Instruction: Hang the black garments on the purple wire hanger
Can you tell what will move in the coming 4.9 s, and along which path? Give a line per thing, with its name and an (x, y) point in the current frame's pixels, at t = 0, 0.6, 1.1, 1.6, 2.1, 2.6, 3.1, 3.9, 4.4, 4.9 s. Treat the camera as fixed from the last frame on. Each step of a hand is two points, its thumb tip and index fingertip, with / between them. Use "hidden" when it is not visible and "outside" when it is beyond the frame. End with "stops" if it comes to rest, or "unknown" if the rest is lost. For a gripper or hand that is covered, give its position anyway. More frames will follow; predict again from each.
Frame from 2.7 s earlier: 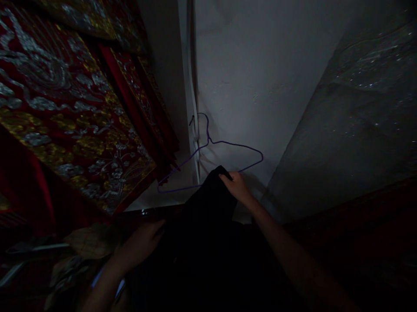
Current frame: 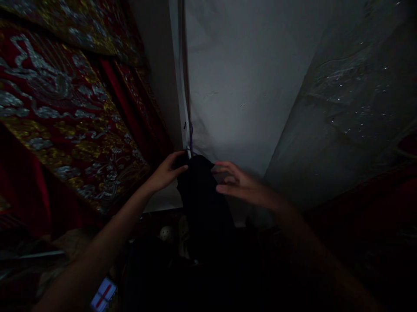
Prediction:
black garment: (205, 208) (204, 206) (191, 242) (187, 202) (194, 199) (196, 193) (195, 195) (189, 197) (195, 205) (192, 196)
purple wire hanger: (191, 143) (206, 135) (166, 216) (171, 156) (187, 150) stops
left hand: (187, 164)/(186, 152) (181, 158)/(183, 151) (163, 225)/(168, 223) (154, 177)/(145, 161) (192, 210)/(193, 208) (194, 234)/(181, 214) (194, 235)/(199, 228) (197, 223)/(199, 216) (192, 179)/(194, 182) (177, 170)/(178, 169)
right hand: (217, 184)/(213, 164) (232, 202)/(225, 199) (209, 205)/(208, 181) (226, 154)/(228, 155) (243, 163)/(238, 164) (202, 228)/(204, 236) (195, 229)/(199, 237) (196, 166)/(193, 177) (197, 177)/(197, 188) (196, 185)/(196, 195)

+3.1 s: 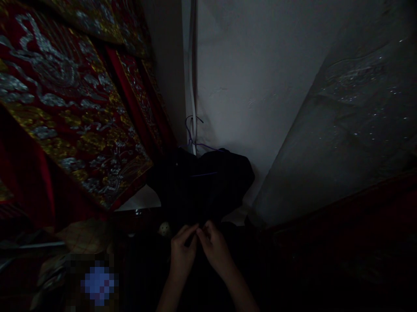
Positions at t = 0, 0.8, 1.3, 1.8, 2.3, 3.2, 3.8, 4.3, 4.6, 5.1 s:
black garment: (199, 192) (193, 195) (200, 203) (198, 194) (193, 189) (192, 197) (202, 190) (190, 217) (199, 236) (200, 225)
left hand: (197, 233)/(202, 226) (200, 221)/(202, 214) (198, 177)/(200, 180) (184, 167)/(184, 166) (140, 169)/(140, 166) (150, 181)/(151, 179) (155, 172)/(156, 170) unknown
right hand: (198, 227)/(202, 235) (203, 163)/(199, 174) (203, 174)/(202, 185) (200, 183)/(200, 193) (207, 212)/(208, 225) (225, 212)/(229, 224) (210, 217)/(214, 228) (201, 219)/(200, 217) (195, 232)/(191, 226) (206, 173)/(202, 171)

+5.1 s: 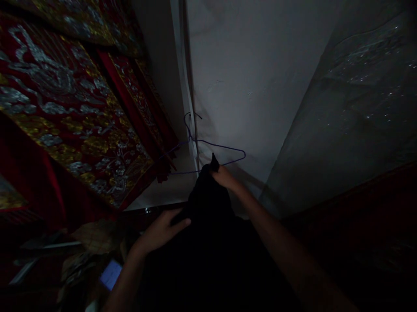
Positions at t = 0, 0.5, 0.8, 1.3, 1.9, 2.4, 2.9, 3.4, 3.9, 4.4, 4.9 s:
black garment: (205, 221) (203, 208) (199, 203) (207, 189) (205, 189) (187, 215) (198, 225) (199, 186) (194, 196) (191, 197) (188, 197)
purple wire hanger: (195, 153) (197, 150) (197, 150) (194, 144) (191, 144) (160, 172) (197, 171) (195, 140) (200, 146) stops
left hand: (189, 221)/(193, 213) (156, 176)/(160, 167) (159, 168)/(162, 164) (150, 157)/(151, 157) (156, 157)/(156, 157) (173, 164)/(175, 165) (194, 179)/(197, 168) (160, 190)/(161, 186) (172, 214)/(176, 212) (179, 219)/(183, 217) (174, 223)/(164, 215)
right hand: (209, 170)/(205, 168) (223, 176)/(215, 178) (230, 168)/(228, 158) (239, 153)/(238, 156) (252, 151)/(236, 158) (220, 182)/(205, 189) (245, 175)/(242, 181) (242, 153)/(237, 161) (221, 207)/(214, 214) (199, 225)/(193, 223) (203, 225)/(205, 232)

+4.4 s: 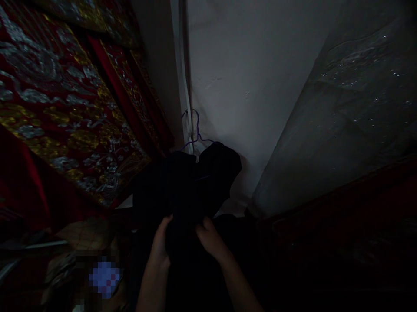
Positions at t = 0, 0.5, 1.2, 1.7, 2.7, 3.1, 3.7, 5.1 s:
black garment: (186, 195) (183, 195) (187, 188) (192, 198) (185, 191) (196, 189) (200, 243) (196, 214)
purple wire hanger: (197, 144) (197, 144) (197, 144) (197, 144) (197, 144) (197, 144) (197, 144) (207, 151)
left hand: (174, 217)/(178, 214) (168, 220)/(158, 213) (196, 223)/(196, 224) (184, 187)/(178, 170) (151, 157)/(152, 158) (151, 206)/(153, 206) (193, 207)/(198, 204) (154, 192)/(158, 197)
right hand: (193, 223)/(187, 220) (197, 222)/(199, 229) (196, 197)/(194, 206) (194, 168)/(193, 176) (193, 194)/(194, 199) (202, 207)/(202, 216) (201, 216)/(206, 221) (221, 175)/(226, 184)

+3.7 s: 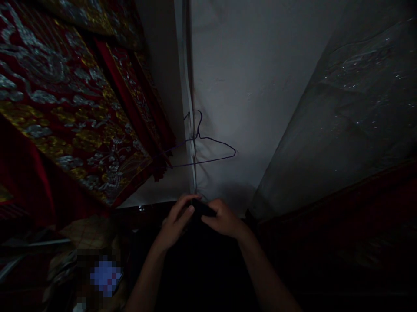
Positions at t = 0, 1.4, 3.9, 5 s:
black garment: (201, 243) (197, 214) (221, 213) (195, 179)
purple wire hanger: (198, 147) (207, 152) (174, 153) (193, 134)
left hand: (193, 207)/(198, 205) (155, 191)/(159, 197) (172, 158)/(189, 163) (169, 185)/(172, 167)
right hand: (201, 216)/(206, 222) (222, 176)/(226, 185) unknown

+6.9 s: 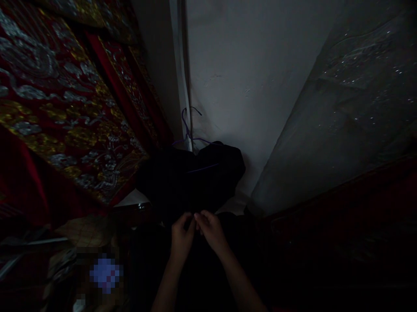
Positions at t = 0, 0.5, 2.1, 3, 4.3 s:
black garment: (190, 186) (190, 187) (195, 183) (207, 243) (199, 197)
purple wire hanger: (190, 142) (190, 142) (190, 142) (190, 142) (196, 149)
left hand: (195, 218)/(197, 220) (193, 222)/(189, 213) (149, 200)/(154, 202) (197, 220)/(202, 222) (162, 166)/(166, 162)
right hand: (195, 213)/(198, 222) (194, 216)/(195, 226) (191, 209)/(192, 221) (212, 212)/(203, 207) (240, 171)/(242, 154)

